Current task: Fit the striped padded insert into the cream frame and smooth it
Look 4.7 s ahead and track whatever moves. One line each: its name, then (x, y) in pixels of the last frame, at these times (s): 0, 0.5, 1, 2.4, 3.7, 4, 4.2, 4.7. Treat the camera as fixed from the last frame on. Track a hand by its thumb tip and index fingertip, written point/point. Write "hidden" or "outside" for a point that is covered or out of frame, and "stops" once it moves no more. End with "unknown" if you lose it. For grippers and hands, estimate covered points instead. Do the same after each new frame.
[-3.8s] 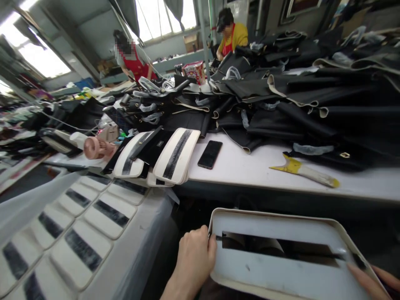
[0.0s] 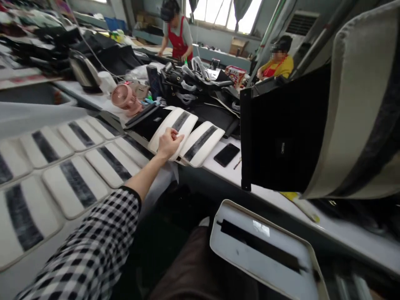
cream bag frame: (262, 250) (266, 259) (265, 264) (259, 253) stops
striped padded insert: hidden (338, 217) (286, 238) (263, 250) (266, 253) (265, 255) (266, 253) (268, 252)
left hand: (183, 136)/(179, 134) (239, 216)/(240, 179) (234, 216)/(239, 209) (216, 205)/(221, 201) (218, 203)/(229, 213) (221, 207)/(224, 206) (218, 210)/(220, 208) (224, 217)/(226, 211)

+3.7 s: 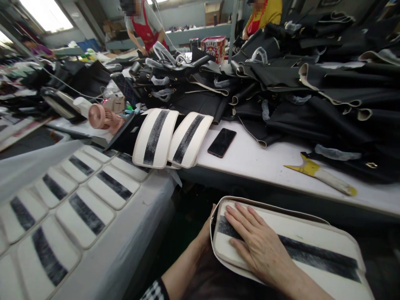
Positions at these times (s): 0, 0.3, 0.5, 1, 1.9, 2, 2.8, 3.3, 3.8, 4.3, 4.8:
cream bag frame: (278, 248) (277, 250) (276, 251) (277, 249) (274, 250) (273, 250) (275, 249) (273, 245) (261, 242) (254, 228) (253, 223)
striped padded insert: (288, 248) (289, 252) (289, 250) (293, 251) (298, 251) (297, 251) (298, 251) (293, 243) (290, 248) (281, 248) (287, 248)
left hand: (218, 203)/(234, 210) (220, 209)/(226, 204) (216, 214)/(222, 208) (222, 223)/(226, 213) (219, 221)/(223, 213) (220, 222)/(223, 215) (226, 222)/(219, 218) (224, 220)/(218, 214) (222, 219)/(216, 199) (238, 229)/(249, 233) (281, 257)/(288, 251)
right hand: (234, 237)/(225, 214) (234, 238)/(226, 213) (234, 237)/(226, 213) (234, 237)/(227, 214) (236, 238)/(229, 214) (236, 238)/(229, 214) (236, 237)/(229, 213) (233, 236)/(229, 208) (248, 239)/(243, 205) outside (318, 245)/(320, 248)

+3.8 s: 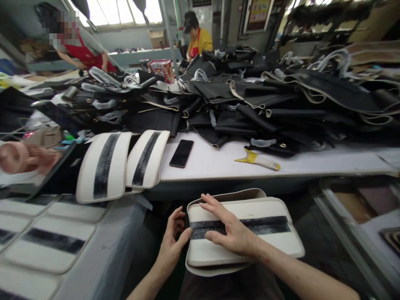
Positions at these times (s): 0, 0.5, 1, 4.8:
cream bag frame: (231, 233) (228, 224) (235, 218) (249, 231)
left hand: (188, 227)/(182, 210) (202, 230)/(211, 230) (237, 240)/(241, 232) (285, 211)/(286, 202)
right hand: (208, 236)/(201, 206) (323, 178)/(309, 175) (267, 217)/(270, 219) unknown

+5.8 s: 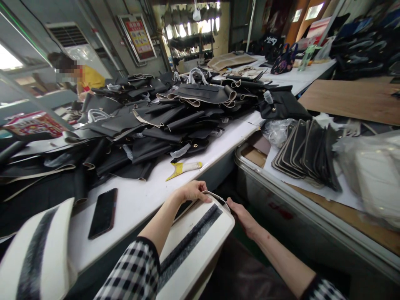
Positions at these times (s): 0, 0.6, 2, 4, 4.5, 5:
cream bag frame: (191, 247) (190, 253) (184, 261) (183, 250) (185, 252) (195, 244)
striped padded insert: (188, 246) (188, 246) (185, 258) (180, 249) (179, 250) (189, 246)
left hand: (213, 202)/(205, 194) (214, 203)/(205, 195) (221, 215)/(228, 211) (218, 217)/(218, 208) (219, 225)/(215, 206) (207, 224)/(211, 207)
right hand: (225, 200)/(220, 208) (224, 210)/(235, 221) (235, 219)/(242, 219) unknown

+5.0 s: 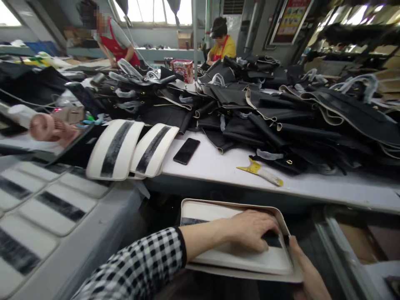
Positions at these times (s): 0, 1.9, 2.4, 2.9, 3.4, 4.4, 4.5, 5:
cream bag frame: (238, 242) (239, 241) (226, 239) (227, 235) (227, 235) (230, 231) stops
striped padded insert: (234, 238) (236, 236) (227, 232) (228, 232) (229, 234) (230, 231) (231, 231) (232, 234)
left hand: (268, 245)/(281, 235) (221, 249)/(230, 228) (256, 255)/(260, 238) (277, 252)/(275, 236) (281, 250)/(278, 242) (279, 216)/(281, 222) (278, 215)/(281, 222) (280, 219)/(287, 230)

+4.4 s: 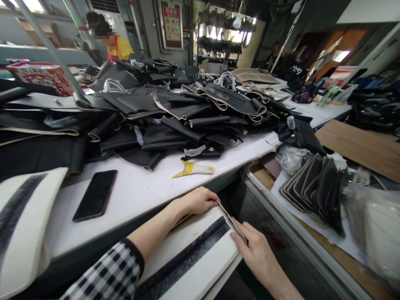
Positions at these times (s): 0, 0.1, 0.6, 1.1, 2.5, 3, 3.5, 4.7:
cream bag frame: (184, 258) (185, 258) (185, 263) (180, 266) (179, 276) (177, 265) (178, 265) (185, 271)
striped padded insert: (184, 258) (185, 258) (186, 260) (181, 267) (178, 272) (177, 262) (178, 262) (183, 266)
left hand: (218, 204)/(221, 207) (217, 204)/(222, 206) (219, 207)/(226, 212) (220, 233)/(228, 223) (220, 233)/(231, 221) (220, 233)/(231, 220) (220, 233)/(230, 220) (180, 265)/(184, 248)
right hand: (235, 231)/(229, 220) (235, 231)/(229, 220) (235, 233)/(229, 218) (234, 232)/(228, 220) (232, 217)/(230, 220) unknown

